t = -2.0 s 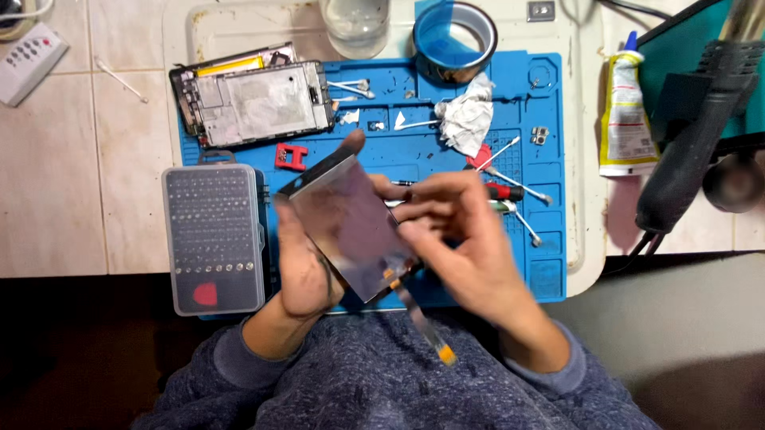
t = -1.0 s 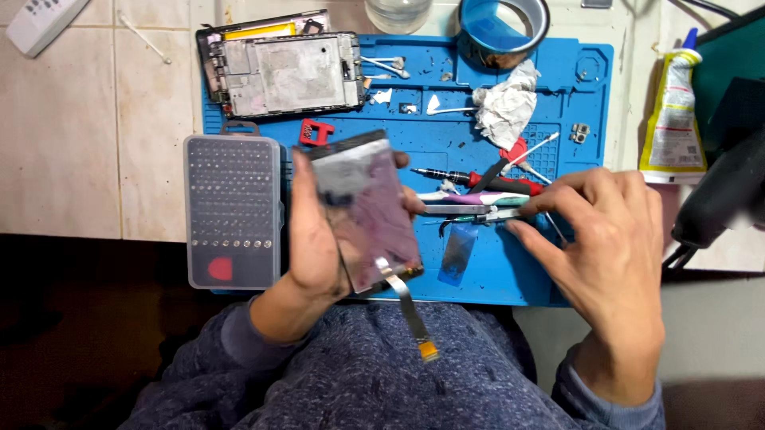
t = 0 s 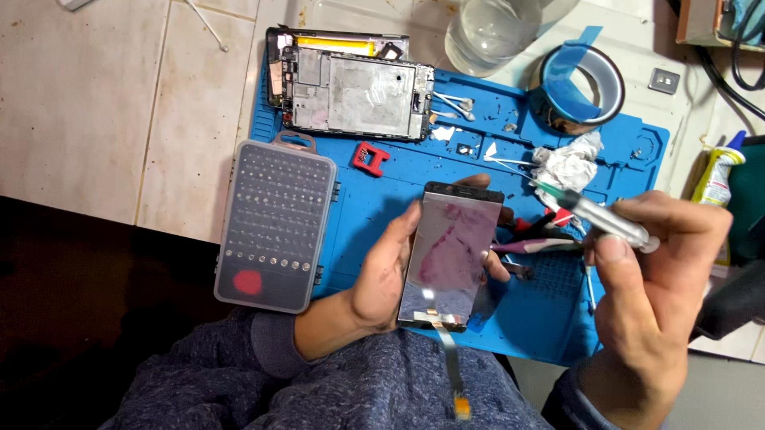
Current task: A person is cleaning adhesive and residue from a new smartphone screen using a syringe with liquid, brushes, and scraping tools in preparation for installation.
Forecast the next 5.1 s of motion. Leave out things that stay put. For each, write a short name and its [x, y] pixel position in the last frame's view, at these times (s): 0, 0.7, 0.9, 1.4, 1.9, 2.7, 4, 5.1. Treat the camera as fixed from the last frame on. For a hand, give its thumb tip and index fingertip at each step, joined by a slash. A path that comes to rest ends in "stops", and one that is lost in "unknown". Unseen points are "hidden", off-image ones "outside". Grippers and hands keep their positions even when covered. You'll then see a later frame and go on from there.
syringe with green needle hub: [604, 219] [563, 210] [558, 209] [556, 212] [563, 211] [578, 214] [598, 224] [634, 238]
left hand: [419, 202]/[488, 181] [421, 201]/[497, 187] [424, 199]/[497, 186] [425, 197]/[501, 184] [426, 202]/[502, 189] [425, 202]/[498, 187] stops
right hand: [613, 242]/[637, 215] [576, 222]/[600, 206] [569, 221]/[595, 206] [573, 222]/[597, 207] [578, 221]/[600, 208] [592, 221]/[617, 214] [608, 232]/[638, 227] [647, 246]/[675, 241]

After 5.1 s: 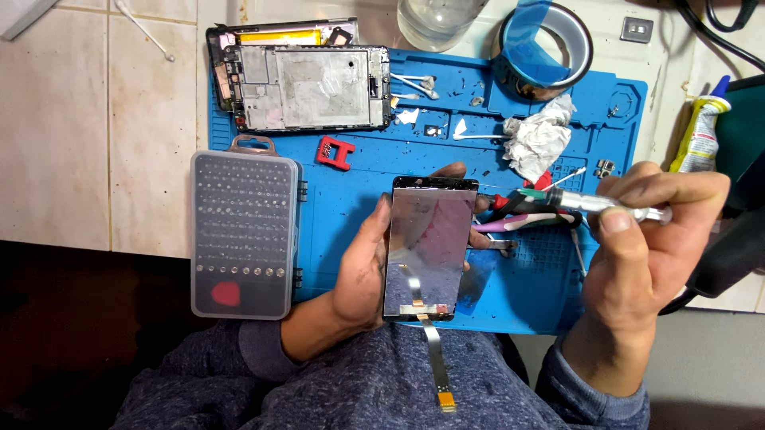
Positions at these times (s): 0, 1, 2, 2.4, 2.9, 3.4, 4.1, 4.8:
smartphone screen with flex cable: [430, 248] [430, 244] [437, 201] stops
syringe with green needle hub: [601, 205] [652, 222] [548, 313] [577, 311] [611, 308] [614, 312] [605, 308] [631, 309]
left hand: [388, 196]/[461, 173] [384, 184]/[468, 168] [368, 153]/[464, 115] [368, 157]/[463, 111] [369, 160]/[457, 111] [371, 155]/[456, 119] [372, 157]/[453, 112] [376, 158]/[469, 116]
right hand: [615, 212]/[645, 203] [665, 229]/[691, 222] [564, 320]/[593, 309] [590, 315]/[623, 311] [627, 312]/[655, 308] [629, 312]/[659, 310] [619, 310]/[649, 305] [648, 312]/[677, 312]

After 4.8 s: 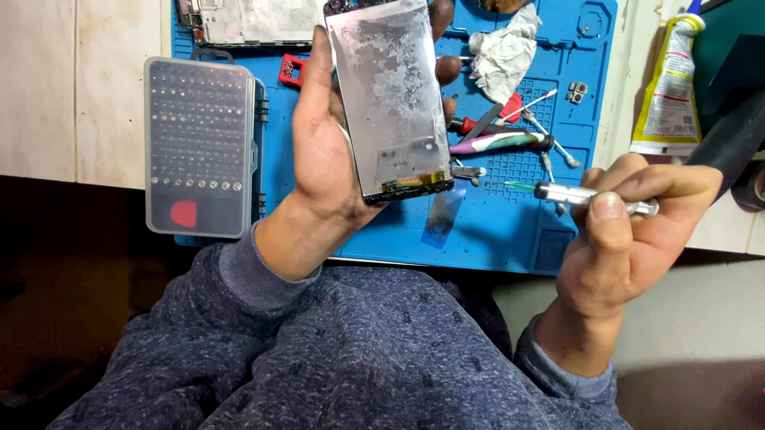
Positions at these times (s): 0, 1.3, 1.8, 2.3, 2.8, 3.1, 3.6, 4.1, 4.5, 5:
smartphone screen with flex cable: [388, 98] [412, 131] [409, 130] [401, 120] [397, 116] [397, 115] [394, 110] [388, 107] [385, 109] [415, 132]
syringe with green needle hub: [588, 197] [567, 139] [559, 161] [553, 192] [553, 205] [555, 209] [560, 219] [562, 225] [613, 214] [591, 160]
left hand: [319, 37]/outside [354, 74]/[431, 62] [350, 75]/[427, 54] [342, 64]/[426, 39] [335, 61]/[416, 30] [335, 64]/[419, 33] [327, 63]/[413, 31] [323, 55]/[417, 35] [324, 59]/[404, 28] [368, 72]/[454, 66]
right hand: [604, 194]/[636, 195] [575, 138]/[609, 150] [568, 160]/[604, 170] [563, 191]/[600, 202] [562, 206]/[603, 218] [565, 211]/[608, 219] [569, 220]/[609, 231] [572, 224]/[614, 240] [616, 218]/[657, 231] [594, 177]/[628, 168]

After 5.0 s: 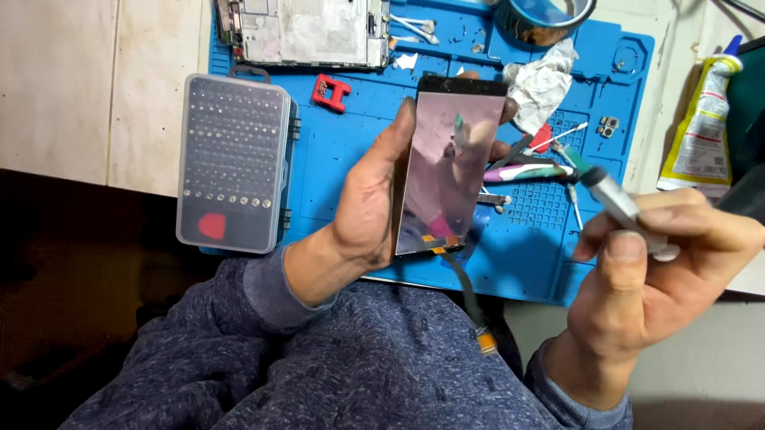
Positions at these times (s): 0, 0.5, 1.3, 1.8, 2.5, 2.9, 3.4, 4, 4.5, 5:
smartphone screen with flex cable: [448, 167] [386, 158] [369, 154] [381, 167] [388, 170] [389, 169] [398, 163] [394, 175] [413, 191] [427, 201]
syringe with green needle hub: [624, 208] [568, 153] [565, 124] stops
pink and white toothbrush: [514, 173] [514, 173] [514, 173] [514, 173] [494, 181] [495, 189] [497, 189] [539, 138] [568, 139] [493, 155]
left hand: [407, 109]/[491, 106] [323, 97]/[416, 84] [305, 95]/[405, 94] [322, 108]/[420, 107] [330, 109]/[428, 110] [338, 106]/[435, 106] [345, 101]/[437, 106] [339, 103]/[412, 81] [371, 112]/[452, 109] [393, 123]/[476, 131]
right hand: [630, 231]/[664, 223] [561, 190]/[564, 176] [534, 161]/[553, 145] [550, 165]/[561, 166] [532, 171]/[546, 155] [530, 173]/[547, 167] [574, 165]/[583, 195] [580, 175]/[581, 168] [609, 155]/[579, 162] [523, 149]/[537, 171]

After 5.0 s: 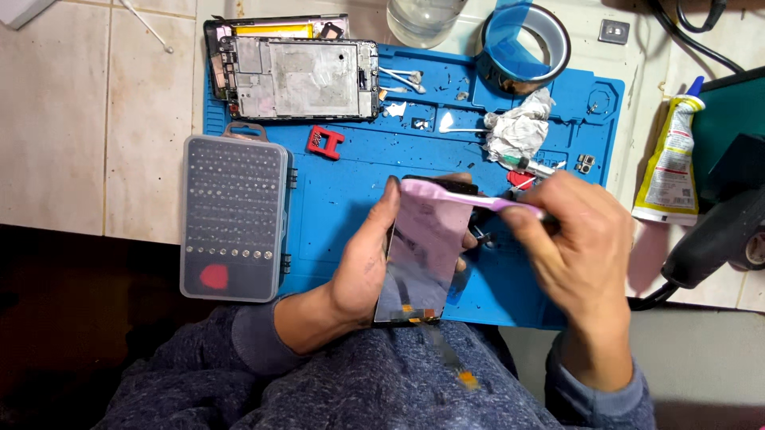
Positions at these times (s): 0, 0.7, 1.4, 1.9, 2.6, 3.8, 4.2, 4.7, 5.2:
smartphone screen with flex cable: [426, 252] [418, 251] [419, 253] [415, 204] [422, 202] [426, 212] [426, 220] [436, 233] [431, 218]
pink and white toothbrush: [484, 202] [510, 200] [494, 202] [554, 274] [514, 275] [536, 270] [536, 259] [545, 220] [538, 259]
left hand: [391, 181]/[468, 184] [381, 182]/[462, 229] [382, 179]/[453, 174] [355, 136]/[442, 131] [364, 132]/[452, 125] [373, 139]/[454, 119] [383, 147]/[458, 129] [385, 154]/[468, 146] [393, 149]/[460, 147]
right hand: [513, 202]/[525, 217] [531, 203]/[547, 222] [518, 207]/[533, 222] [587, 265]/[576, 281] [529, 269]/[549, 279] [560, 270]/[554, 284] [564, 257]/[557, 270] [577, 228]/[569, 240] [568, 252]/[567, 262]

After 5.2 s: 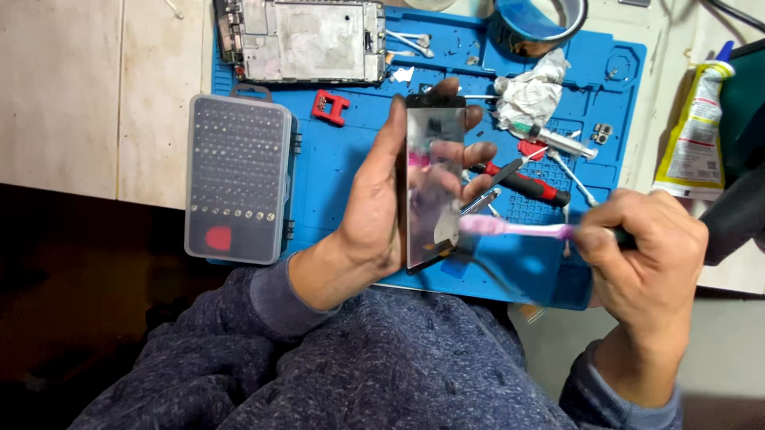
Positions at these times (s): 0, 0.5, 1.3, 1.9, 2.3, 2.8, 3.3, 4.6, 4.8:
smartphone screen with flex cable: [435, 182] [451, 195] [440, 197] [388, 178] [405, 188] [405, 188] [421, 200] [416, 192] [415, 189]
pink and white toothbrush: [547, 231] [519, 189] [559, 167] [509, 183] [470, 194] [491, 189] [548, 154] stops
metal tweezers: [478, 203] [478, 203] [478, 203] [478, 203] [458, 221] [506, 197] [602, 157] [576, 143] [587, 152]
left hand: [397, 107]/[467, 106] [428, 120]/[481, 164] [396, 125]/[481, 114] [331, 116]/[412, 84] [351, 115]/[437, 97] [349, 119]/[433, 100] [379, 127]/[458, 119] [370, 120]/[448, 92] [367, 125]/[447, 94]
right hand: [579, 221]/[578, 235] [542, 194]/[573, 198] [589, 169]/[602, 191] [505, 195]/[537, 185] [455, 227]/[463, 227] [495, 220]/[500, 214] [575, 171]/[605, 170] [613, 167]/[630, 180] [622, 159]/[691, 136]

